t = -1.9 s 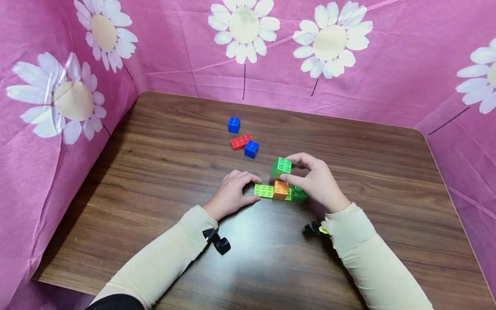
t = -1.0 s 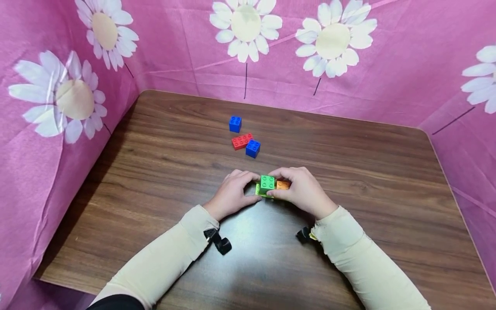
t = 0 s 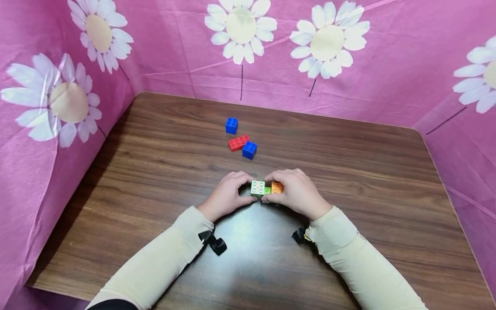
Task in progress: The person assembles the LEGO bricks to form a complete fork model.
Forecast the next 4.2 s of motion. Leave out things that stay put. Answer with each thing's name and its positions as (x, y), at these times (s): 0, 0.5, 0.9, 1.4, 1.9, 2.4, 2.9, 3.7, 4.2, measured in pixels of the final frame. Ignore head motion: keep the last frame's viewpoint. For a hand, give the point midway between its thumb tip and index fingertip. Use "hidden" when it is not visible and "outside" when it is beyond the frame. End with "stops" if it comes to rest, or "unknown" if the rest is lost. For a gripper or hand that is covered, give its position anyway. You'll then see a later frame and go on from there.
green square brick: (258, 189) (258, 188) (259, 188) (256, 183) (256, 179) stops
left hand: (262, 193) (262, 192) (262, 193) (259, 187) (254, 181) (239, 162) (233, 147) (235, 142) (231, 139)
right hand: (268, 192) (284, 192) (287, 193) (291, 189) (296, 188) stops

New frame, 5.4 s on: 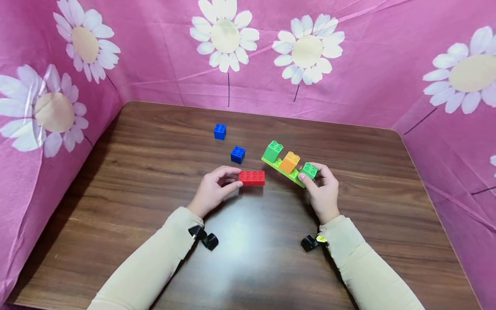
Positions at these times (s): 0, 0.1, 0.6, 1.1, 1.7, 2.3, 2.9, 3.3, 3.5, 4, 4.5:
green square brick: (273, 151) (273, 151) (267, 158) (265, 159) (260, 162) (244, 175) (243, 180) stops
green square brick: (309, 171) (309, 171) (304, 174) (303, 173) (298, 176) (284, 182) (282, 185) stops
orange square brick: (290, 162) (290, 162) (285, 166) (283, 167) (278, 169) (264, 179) (262, 184) stops
long lime green plate: (286, 171) (286, 171) (282, 175) (280, 177) (275, 179) (263, 189) stops
red rectangular brick: (251, 177) (255, 183) (259, 193) (259, 192) (258, 194) (258, 194) (258, 194) (258, 194) (258, 194) hidden hidden
left hand: (246, 178) (249, 183) (254, 193) (254, 193) (254, 189) (249, 180) (249, 185) (250, 187) (253, 186) stops
right hand: (310, 171) (309, 171) (305, 173) (303, 174) (298, 176) (284, 183) (282, 186) (278, 191) stops

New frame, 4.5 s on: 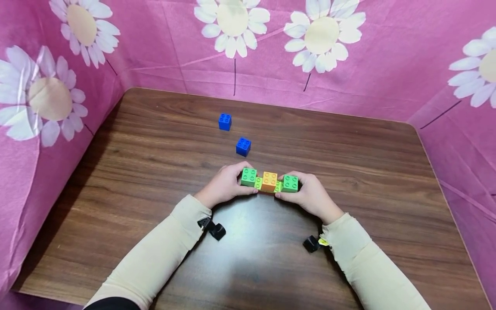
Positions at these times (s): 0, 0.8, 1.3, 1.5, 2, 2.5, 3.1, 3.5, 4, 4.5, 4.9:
green square brick: (249, 177) (252, 175) (254, 172) (254, 172) (255, 169) (254, 170) (261, 157) (258, 154) (251, 152) (251, 159) (255, 159)
green square brick: (291, 183) (293, 180) (295, 179) (295, 179) (295, 178) (295, 179) (302, 172) (300, 168) (294, 164) (296, 164) (298, 164)
orange square brick: (269, 181) (272, 178) (274, 176) (274, 176) (275, 174) (275, 175) (281, 165) (278, 161) (273, 158) (274, 161) (276, 163)
long lime green plate: (268, 187) (271, 184) (273, 183) (273, 183) (273, 182) (273, 183) (278, 173) (276, 170) (270, 168) (271, 171) (274, 172)
red rectangular brick: hidden (269, 189) (270, 187) (270, 187) (268, 187) (268, 187) (271, 178) (272, 175) (264, 173) (266, 176) (269, 177)
blue square brick: (243, 146) (243, 146) (243, 146) (243, 146) (243, 146) (243, 148) (249, 155) (257, 173) (262, 178) (268, 181) (270, 183)
left hand: (261, 184) (260, 183) (245, 167) (237, 157) (241, 146) (247, 144) (253, 155) (261, 167) (267, 172) (273, 175) (272, 172)
right hand: (283, 188) (286, 186) (287, 183) (288, 183) (288, 183) (287, 183) (292, 175) (291, 170) (285, 165) (287, 166) (290, 168)

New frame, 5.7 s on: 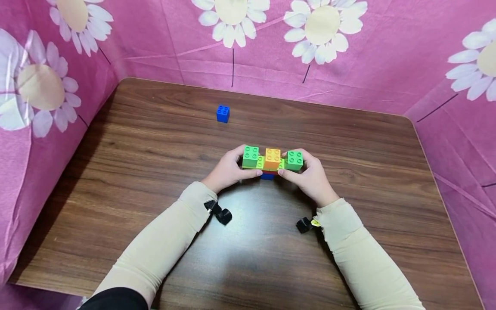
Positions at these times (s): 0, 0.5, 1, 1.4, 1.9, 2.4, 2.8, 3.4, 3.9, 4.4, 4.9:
blue square brick: (223, 114) (223, 114) (223, 114) (223, 114) (223, 114) (223, 114) (223, 114) (223, 114) (224, 113) (227, 114) (234, 129)
left hand: (266, 163) (267, 163) (267, 166) (267, 164) (266, 165) (256, 160) (239, 145) (226, 123) (225, 113) (228, 114) (237, 128)

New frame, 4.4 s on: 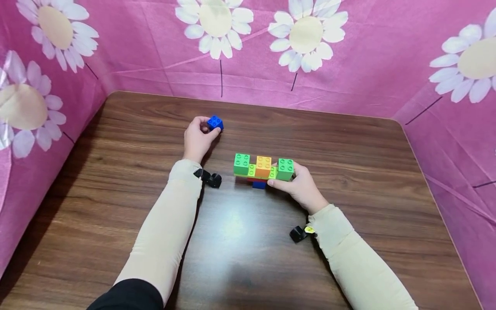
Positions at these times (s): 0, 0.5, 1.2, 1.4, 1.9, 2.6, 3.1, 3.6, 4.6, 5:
green square brick: (242, 164) (245, 157) (246, 148) (247, 146) (241, 152) (238, 159) (236, 164) (235, 165) (238, 161) (239, 160)
green square brick: (285, 169) (289, 164) (295, 158) (298, 156) (293, 160) (287, 164) stops
orange square brick: (263, 166) (266, 162) (271, 153) (273, 152) (267, 156) (262, 162) (260, 166) (260, 166) (262, 164) (263, 163)
long lime green plate: (262, 177) (265, 172) (268, 165) (269, 164) (264, 168) (261, 173) stops
red rectangular brick: (258, 180) (261, 176) (263, 169) (264, 168) (260, 173) (256, 178) (256, 180) (259, 182) stops
blue square brick: (259, 185) (262, 182) (264, 175) (265, 174) (259, 179) (257, 183) stops
blue square brick: (215, 124) (223, 138) (238, 163) (245, 170) (256, 186) (257, 191) stops
left hand: (217, 124) (226, 138) (241, 163) (249, 170) (259, 183) stops
right hand: (275, 175) (279, 171) (284, 162) (285, 161) (280, 166) (275, 171) (275, 174) (267, 181) stops

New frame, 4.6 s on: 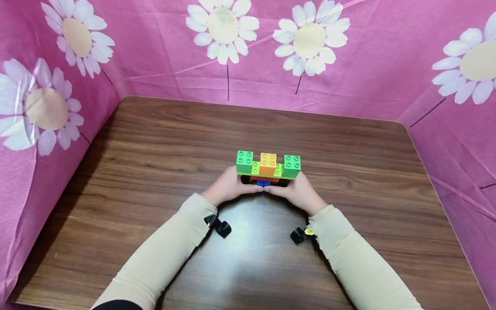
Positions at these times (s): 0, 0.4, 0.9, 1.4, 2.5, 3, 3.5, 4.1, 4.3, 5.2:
green square brick: (244, 161) (245, 160) (245, 160) (244, 159) (247, 153) (250, 152) (249, 151) (249, 147) (250, 149) (250, 153)
green square brick: (291, 165) (291, 164) (292, 164) (291, 163) (291, 157) (290, 155) (288, 152) (287, 150) (287, 151) (285, 155)
orange square brick: (267, 164) (268, 163) (267, 163) (267, 162) (269, 155) (269, 154) (268, 152) (268, 148) (268, 150) (267, 154)
long lime green plate: (267, 174) (267, 174) (267, 173) (266, 172) (268, 167) (269, 165) stops
red rectangular brick: (265, 179) (265, 179) (264, 178) (263, 177) (266, 174) (268, 171) stops
blue square brick: (263, 187) (263, 188) (262, 188) (261, 188) (262, 199) (265, 199) (265, 197) (263, 193) stops
left hand: (268, 181) (266, 179) (256, 171) (247, 160) (248, 153) (249, 154) (248, 153) (249, 153) (250, 155) (251, 161)
right hand: (270, 180) (273, 180) (284, 176) (293, 168) (301, 157) (300, 155) (298, 155) (297, 157) (297, 157) (294, 163)

